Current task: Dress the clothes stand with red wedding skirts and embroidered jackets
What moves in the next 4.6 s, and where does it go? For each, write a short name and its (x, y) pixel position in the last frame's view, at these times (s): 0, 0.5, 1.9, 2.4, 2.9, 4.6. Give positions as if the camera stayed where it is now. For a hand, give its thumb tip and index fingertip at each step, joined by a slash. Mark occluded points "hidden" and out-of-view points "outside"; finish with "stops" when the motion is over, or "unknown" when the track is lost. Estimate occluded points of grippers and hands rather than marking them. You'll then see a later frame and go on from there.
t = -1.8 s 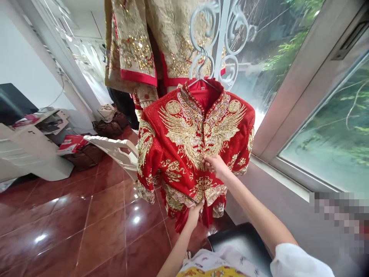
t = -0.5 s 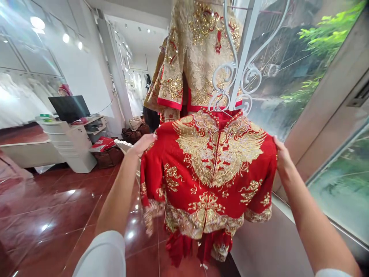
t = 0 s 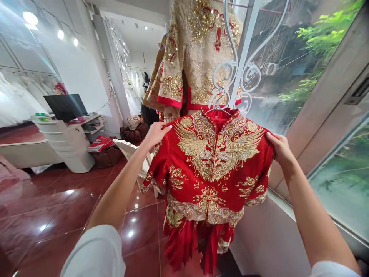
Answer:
red jacket with gold phoenix embroidery: (211, 165) (213, 166) (207, 166) (207, 166) (204, 167) (249, 182)
left hand: (173, 128)/(170, 130) (170, 137)/(172, 139) unknown

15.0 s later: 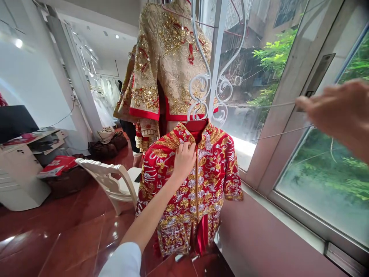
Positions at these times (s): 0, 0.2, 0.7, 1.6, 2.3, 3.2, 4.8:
white wire hanger: (277, 119) (262, 133) (250, 134) (242, 148) stops
red jacket with silver and gold patterns: (193, 175) (191, 175) (192, 175) (192, 175) (194, 176) (189, 183) hidden
left hand: (193, 152)/(194, 144) (197, 154)/(195, 143) (196, 150)/(194, 143) (199, 206)/(195, 208) (200, 202)/(198, 193) (185, 180)/(180, 171) unknown
right hand: (313, 93)/(306, 110) (272, 129)/(268, 129) (261, 133)/(257, 133) (203, 174)/(195, 165) (221, 184)/(228, 184) (201, 178)/(201, 164) unknown

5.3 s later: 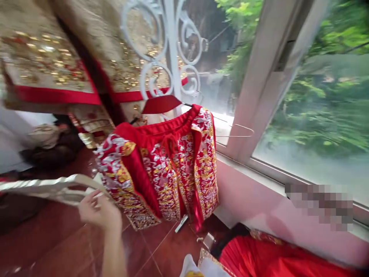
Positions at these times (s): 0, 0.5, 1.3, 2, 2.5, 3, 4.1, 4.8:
red skirt with silver and gold patterns: (164, 169) (167, 179) (171, 176) (175, 174) (175, 182) (172, 178) (172, 183) (182, 187)
left hand: (102, 195)/(100, 191) (172, 152)/(165, 149) (173, 183)/(177, 183) (170, 214)/(169, 221) (184, 152)/(184, 147) (175, 220)/(172, 214) (146, 173)/(143, 176) (124, 150)/(100, 134)

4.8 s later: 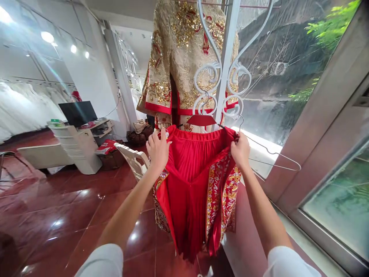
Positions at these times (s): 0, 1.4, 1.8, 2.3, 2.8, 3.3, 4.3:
red skirt with silver and gold patterns: (197, 189) (184, 228) (187, 234) (191, 242) (187, 210) (188, 186) (187, 198)
left hand: (171, 142)/(164, 129) (137, 198)/(142, 195) unknown
right hand: (231, 143)/(233, 133) (244, 212)/(238, 207) unknown

